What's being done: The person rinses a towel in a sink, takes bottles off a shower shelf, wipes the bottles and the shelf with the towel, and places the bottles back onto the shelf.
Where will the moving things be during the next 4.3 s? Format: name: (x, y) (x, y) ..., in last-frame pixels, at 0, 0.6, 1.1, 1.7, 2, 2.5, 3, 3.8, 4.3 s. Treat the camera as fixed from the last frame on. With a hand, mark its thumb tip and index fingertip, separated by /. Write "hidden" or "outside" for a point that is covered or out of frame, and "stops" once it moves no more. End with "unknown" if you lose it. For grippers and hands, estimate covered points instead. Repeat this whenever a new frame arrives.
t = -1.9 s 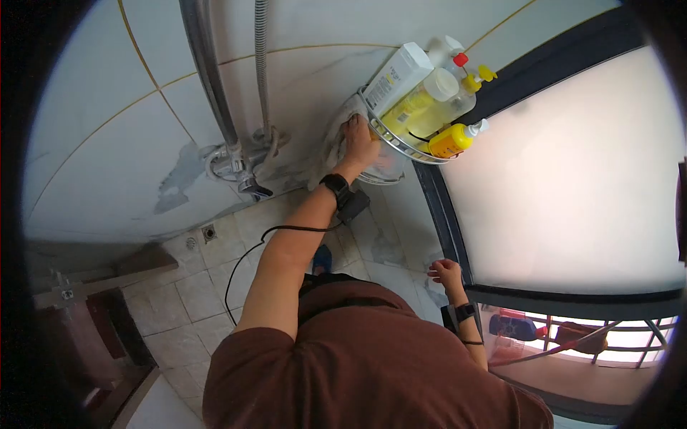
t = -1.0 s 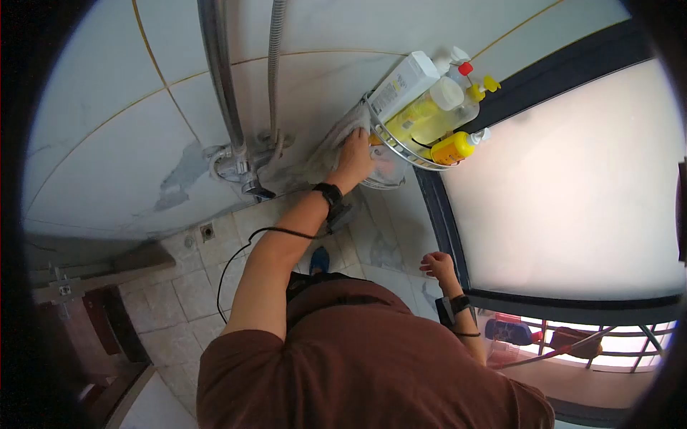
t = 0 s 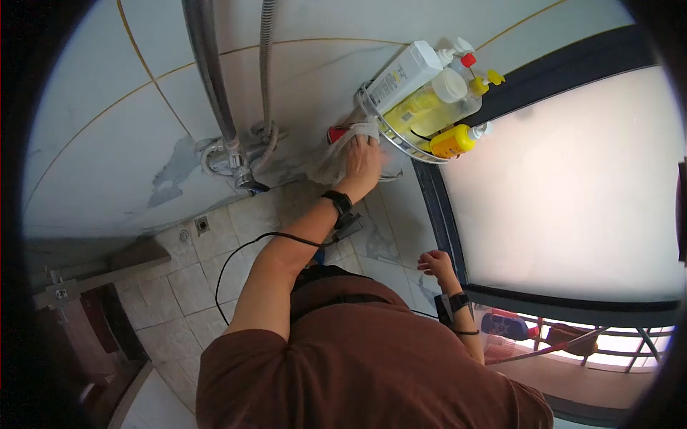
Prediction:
white towel: (337, 154) (336, 152) (335, 154) (330, 151) (325, 148) (316, 135) (338, 151) (364, 173) (398, 210)
left hand: (382, 151)/(372, 136) (372, 143)/(366, 132) (372, 147)/(367, 135) (369, 140)/(366, 133) (360, 132)/(359, 124) (355, 119)/(355, 114) (371, 140)/(366, 133) (396, 174)/(398, 169) (393, 203)/(410, 197)
right hand: (423, 255)/(421, 259) (421, 258)/(419, 262) (420, 249)/(417, 254) (419, 253)/(416, 258) (421, 254)/(418, 259) (421, 256)/(417, 261) (419, 248)/(415, 254) (405, 225)/(400, 229) (405, 233)/(406, 225)

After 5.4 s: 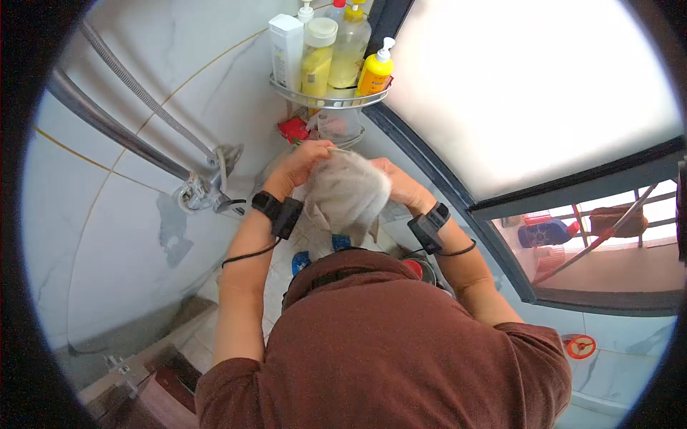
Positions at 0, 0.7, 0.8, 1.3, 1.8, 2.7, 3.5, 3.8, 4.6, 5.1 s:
white towel: (346, 193) (349, 160) (340, 157) (322, 163) (337, 155) (346, 156) (312, 148) (284, 144) (335, 182) (307, 193)
left hand: (330, 153)/(340, 154) (351, 181)/(357, 175) (342, 179)/(347, 173) (324, 177)/(328, 175) (336, 169)/(341, 169) (351, 163)/(353, 161) (311, 163)/(314, 154) (290, 157)/(293, 148) (295, 209)/(293, 208) (310, 217)/(318, 200)
right hand: (363, 179)/(348, 174) (375, 107)/(360, 110) (368, 105)/(352, 108) (349, 109)/(341, 108) (370, 100)/(360, 99) (363, 105)/(358, 99) (321, 107)/(320, 100) (277, 103)/(273, 99) (347, 156)/(331, 149) (314, 207)/(308, 193)

